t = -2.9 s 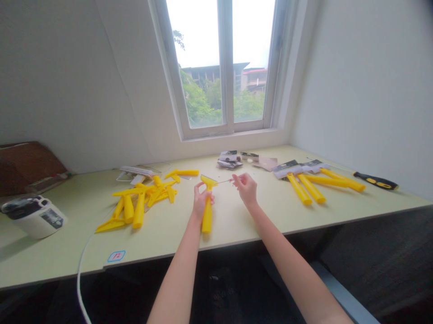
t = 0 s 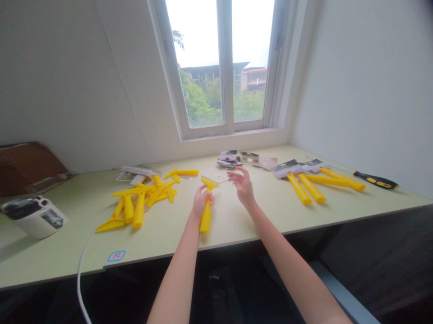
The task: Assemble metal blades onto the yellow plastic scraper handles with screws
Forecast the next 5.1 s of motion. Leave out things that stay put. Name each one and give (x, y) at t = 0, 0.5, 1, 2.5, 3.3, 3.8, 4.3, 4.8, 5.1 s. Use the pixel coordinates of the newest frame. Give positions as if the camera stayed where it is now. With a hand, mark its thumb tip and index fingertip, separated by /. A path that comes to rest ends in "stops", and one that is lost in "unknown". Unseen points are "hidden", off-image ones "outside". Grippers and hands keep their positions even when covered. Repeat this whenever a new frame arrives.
yellow scraper with metal blade: (207, 207) (207, 207) (207, 207) (207, 208) (204, 208) (204, 208) (202, 209) (189, 207) (193, 210)
small thin screwdriver: (230, 179) (231, 179) (231, 179) (230, 179) (229, 179) (229, 179) (228, 180) (223, 183) (223, 187)
left hand: (212, 192)/(207, 185) (212, 192)/(206, 185) (213, 193)/(207, 186) (213, 192)/(208, 186) (209, 190)/(212, 184) (210, 193)/(210, 189) (205, 187)/(203, 192) (205, 196)/(203, 196) (203, 197)/(202, 197)
right hand: (235, 178)/(235, 168) (237, 178)/(234, 171) (236, 176)/(233, 170) (236, 176)/(234, 175) (235, 177)/(232, 176) (235, 177)/(232, 176) (231, 179)/(231, 182) (229, 181)/(225, 183) (223, 187)/(223, 186)

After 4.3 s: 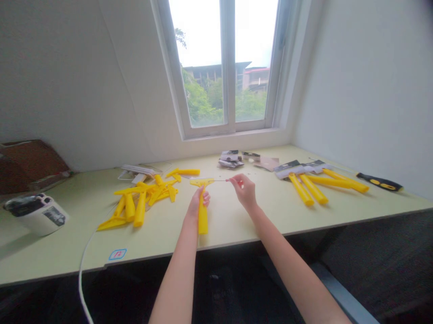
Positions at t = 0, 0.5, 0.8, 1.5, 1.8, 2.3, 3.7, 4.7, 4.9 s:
yellow scraper with metal blade: (203, 209) (190, 207) (194, 209) (195, 212) (197, 214) (196, 211) (201, 215) (209, 214) (209, 216)
small thin screwdriver: (229, 180) (224, 183) (224, 187) (222, 188) (224, 188) (225, 190) (225, 187) (234, 182) (235, 182)
left hand: (206, 186)/(204, 192) (206, 196)/(203, 196) (204, 197)/(202, 197) (205, 196)/(202, 196) (209, 199)/(205, 198) (206, 199)/(203, 196) (209, 199)/(207, 199) (218, 198)/(216, 199) (219, 200)/(217, 201)
right hand: (232, 179)/(232, 182) (230, 181)/(226, 183) (224, 187)/(224, 186) (222, 188)/(222, 189) (227, 186)/(226, 187) (227, 190)/(227, 194) (222, 185)/(226, 188) (236, 176)/(239, 174) (235, 177)/(237, 178)

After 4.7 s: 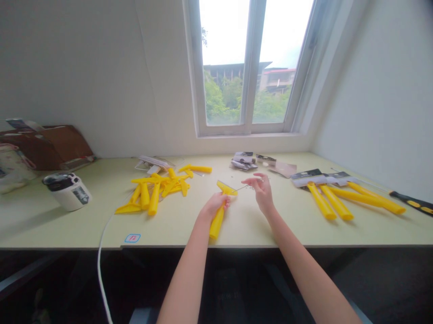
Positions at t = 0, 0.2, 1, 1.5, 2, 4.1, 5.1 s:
yellow scraper with metal blade: (220, 213) (220, 215) (218, 215) (218, 215) (217, 216) (215, 205) (204, 206)
small thin screwdriver: (248, 184) (249, 184) (248, 185) (247, 184) (246, 184) hidden (260, 218)
left hand: (230, 199)/(228, 199) (232, 200)/(229, 201) (230, 200)/(227, 202) (229, 200)/(227, 202) (228, 201)/(226, 202) (226, 195)/(228, 189) (213, 190)/(212, 191)

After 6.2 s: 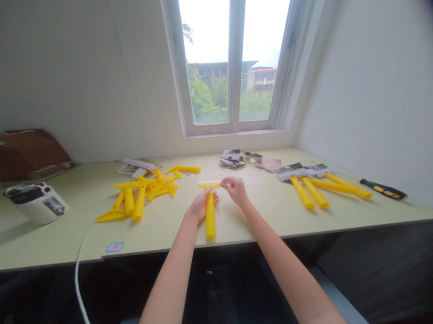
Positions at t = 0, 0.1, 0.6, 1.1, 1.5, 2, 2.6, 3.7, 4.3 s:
left hand: (214, 189)/(215, 190) (217, 191)/(217, 192) (220, 193)/(220, 192) (218, 191)/(218, 193) (218, 191)/(218, 193) (218, 193)/(216, 192) (218, 194)/(214, 194) (219, 197)/(216, 197) (218, 199)/(218, 198)
right hand: (221, 183)/(222, 185) (221, 184)/(222, 185) (222, 186)/(221, 187) (222, 185)/(221, 186) (221, 186)/(222, 188) (224, 181)/(223, 182) (237, 174)/(236, 172) (238, 176)/(234, 164) (235, 175)/(235, 173)

